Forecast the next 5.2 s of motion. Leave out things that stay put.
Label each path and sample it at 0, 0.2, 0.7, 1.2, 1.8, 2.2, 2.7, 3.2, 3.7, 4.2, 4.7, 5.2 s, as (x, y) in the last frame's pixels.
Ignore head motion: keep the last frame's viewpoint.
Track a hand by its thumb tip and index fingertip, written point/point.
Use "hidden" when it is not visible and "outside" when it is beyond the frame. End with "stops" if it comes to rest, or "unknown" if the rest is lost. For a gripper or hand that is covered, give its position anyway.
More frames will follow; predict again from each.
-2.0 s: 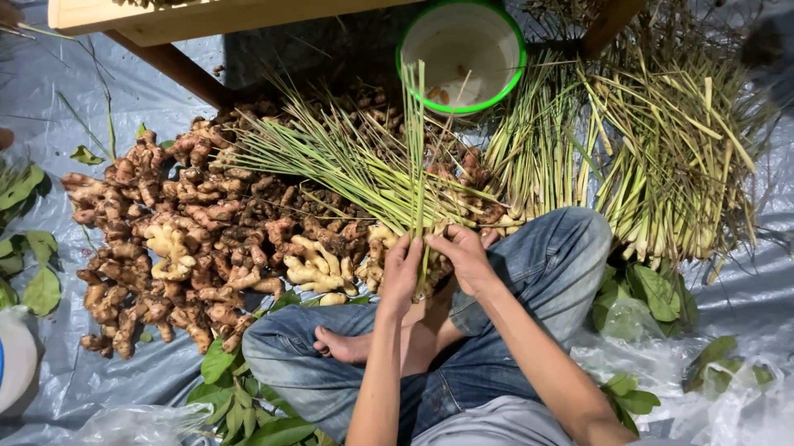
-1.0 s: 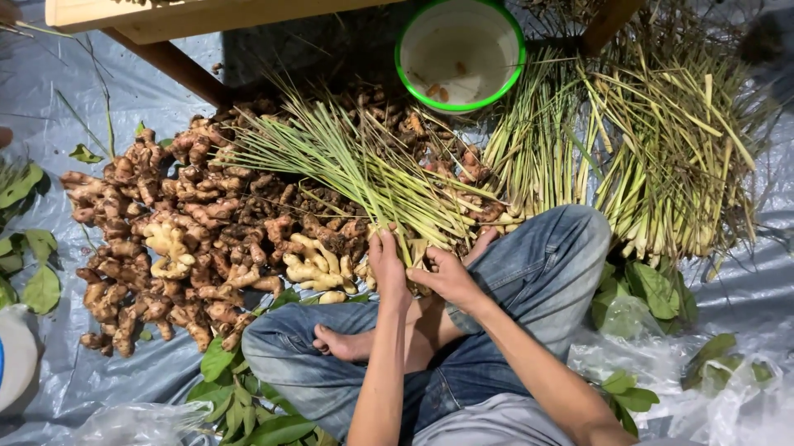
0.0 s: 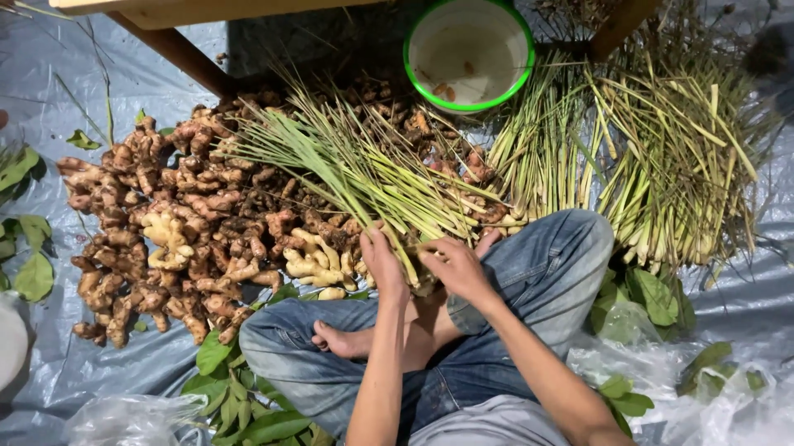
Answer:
green lemongrass stalk: (356, 207) (361, 200) (352, 200) (296, 206) (323, 202) (332, 205) (329, 211) stops
left hand: (370, 227)/(382, 221) (379, 225)/(392, 230) (368, 227)/(384, 217) (315, 219)/(327, 208) (334, 222)/(350, 212) (344, 229)/(360, 221) (344, 234)/(359, 225) (347, 238)/(362, 229) stops
right hand: (423, 257)/(420, 248) (408, 268)/(407, 257) (428, 239)/(419, 248) (473, 225)/(464, 234) (457, 216)/(469, 209) (453, 223)/(461, 219) (459, 206)/(462, 199) (450, 204)/(460, 193) (453, 206)/(456, 196) (444, 216)/(447, 200) (440, 208)/(446, 197) (447, 203)/(453, 191)

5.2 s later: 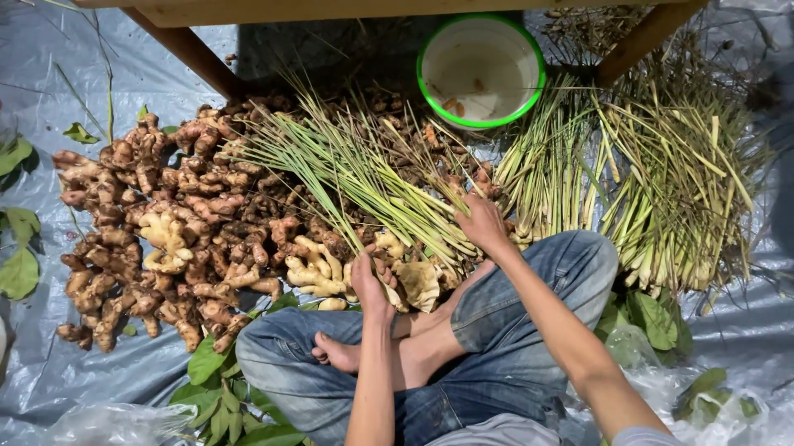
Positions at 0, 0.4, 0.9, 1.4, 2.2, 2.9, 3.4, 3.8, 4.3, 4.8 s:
green lemongrass stalk: (339, 221) (340, 221) (339, 220) (335, 220) (338, 221) (347, 216) (384, 255) (424, 215) outside outside
bunch of dry lemongrass strips: (434, 177) (429, 145) (412, 126) (435, 158) (448, 148) stops
left hand: (359, 253)/(374, 245) (359, 252)/(373, 247) (359, 251)/(372, 247) (357, 253)/(371, 251) (360, 249)/(375, 244) (368, 232)/(378, 224) (301, 226)/(313, 223) (231, 204)/(224, 205) (365, 202)/(367, 189) (428, 233)/(400, 208)
right hand: (455, 216)/(460, 205) (459, 201)/(463, 195) (438, 160)/(446, 142) (424, 199)/(426, 195) (447, 175)/(448, 167) (414, 279)/(412, 275) (479, 286)/(466, 279) (535, 226)/(522, 218) (562, 53)/(554, 33) outside

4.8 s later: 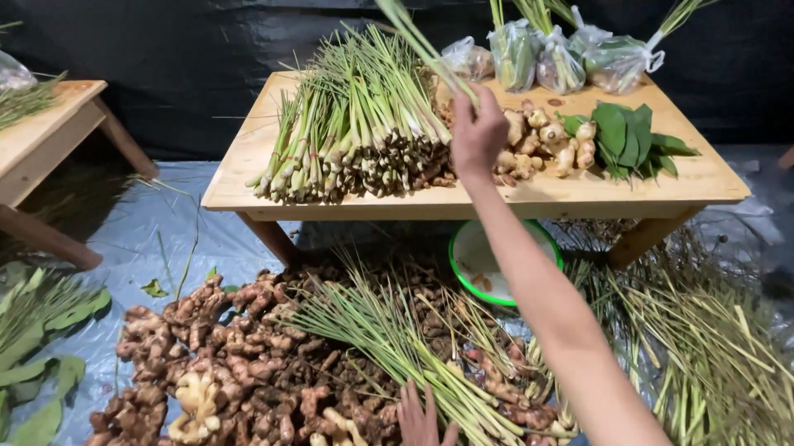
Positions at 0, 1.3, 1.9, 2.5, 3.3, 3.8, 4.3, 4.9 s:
left hand: (457, 418)/(428, 386) (436, 433)/(426, 400) (438, 442)/(434, 441) (437, 440)/(432, 433) (432, 434)/(434, 430) (451, 443)/(452, 428) (446, 438)/(450, 425) (445, 441)/(452, 418)
right hand: (458, 94)/(453, 85) (471, 427)/(472, 411) (471, 428)/(471, 402) (472, 412)/(474, 395) (479, 418)/(481, 407) outside/(472, 412) outside/(479, 410) outside/(475, 409)

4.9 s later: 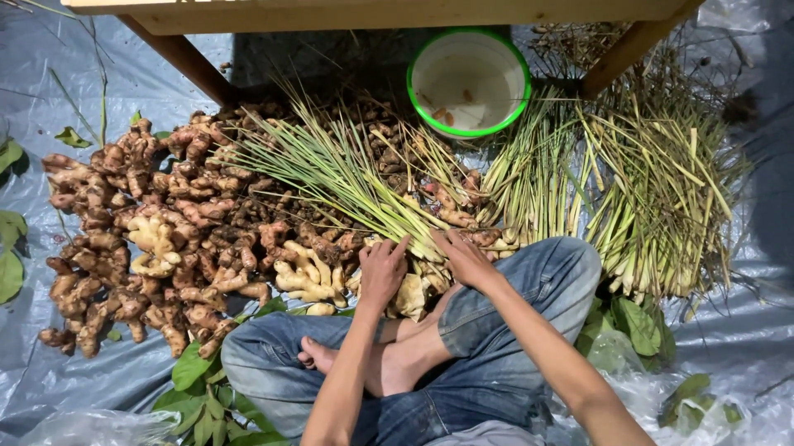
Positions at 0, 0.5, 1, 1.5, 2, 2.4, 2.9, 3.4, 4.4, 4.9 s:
right hand: (449, 263)/(430, 230) (440, 267)/(432, 233) (434, 262)/(434, 235) (428, 280)/(416, 234) (426, 265)/(422, 228) (431, 264)/(429, 235) (430, 263)/(427, 236) (424, 266)/(418, 232) (420, 254)/(415, 243) (426, 251)/(423, 242)

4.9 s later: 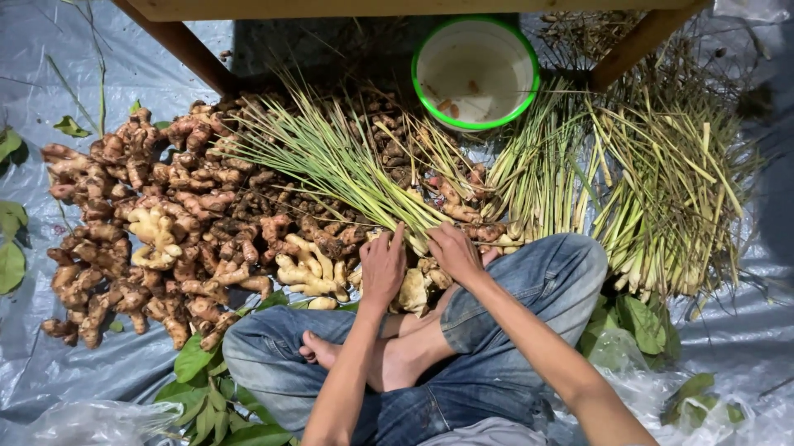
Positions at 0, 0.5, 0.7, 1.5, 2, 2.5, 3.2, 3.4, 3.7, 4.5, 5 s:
left hand: (402, 249)/(404, 225) (398, 252)/(403, 231) (400, 253)/(405, 231) (414, 249)/(415, 228) (417, 249)/(419, 230) (412, 248)/(416, 231) (427, 255)/(421, 227) (428, 257)/(420, 228) (429, 255)/(419, 229) (425, 255)/(413, 222) (422, 253)/(413, 222)
right hand: (429, 241)/(427, 232) (422, 236)/(423, 230) (427, 231)/(428, 226) (446, 230)/(441, 226) (452, 246)/(453, 230) (458, 250)/(454, 227) (468, 252)/(472, 236) (470, 252)/(473, 237) (470, 249)/(468, 230) (464, 247)/(460, 234) (460, 246)/(457, 232)

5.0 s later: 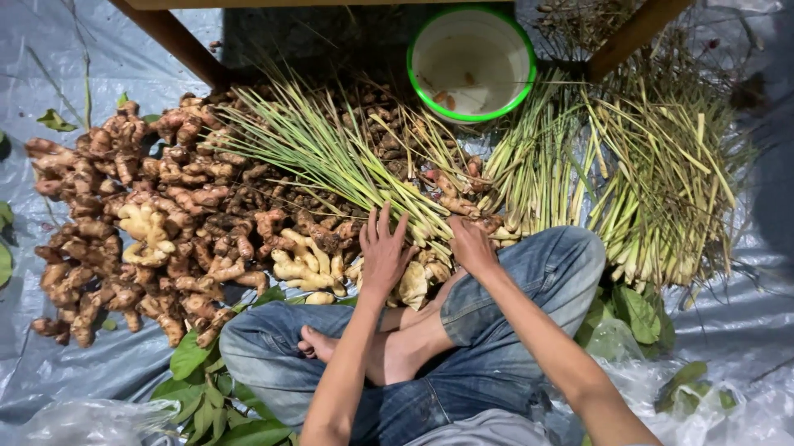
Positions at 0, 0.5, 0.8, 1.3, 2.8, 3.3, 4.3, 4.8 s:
green lemongrass stalk: hidden hidden (382, 183) (465, 155) (364, 158) (353, 160) (351, 163) (368, 152)
pale dried leaf: (412, 285) (412, 285) (412, 285) (412, 285) (414, 256) (412, 247) (449, 227) (454, 252)
left hand: (416, 246)/(406, 214) (413, 245)/(410, 215) (409, 251)/(423, 225) (401, 249)/(424, 222) (397, 241)/(401, 228) (387, 229)/(388, 225) (392, 241)/(391, 231) (410, 243)/(408, 237)
right hand: (454, 238)/(451, 224) (454, 230)/(453, 225) (454, 223)/(450, 221) (581, 192)/(581, 184) (425, 243)/(422, 234) (423, 259)/(419, 232) (492, 211)/(487, 205) (461, 233)/(455, 226)

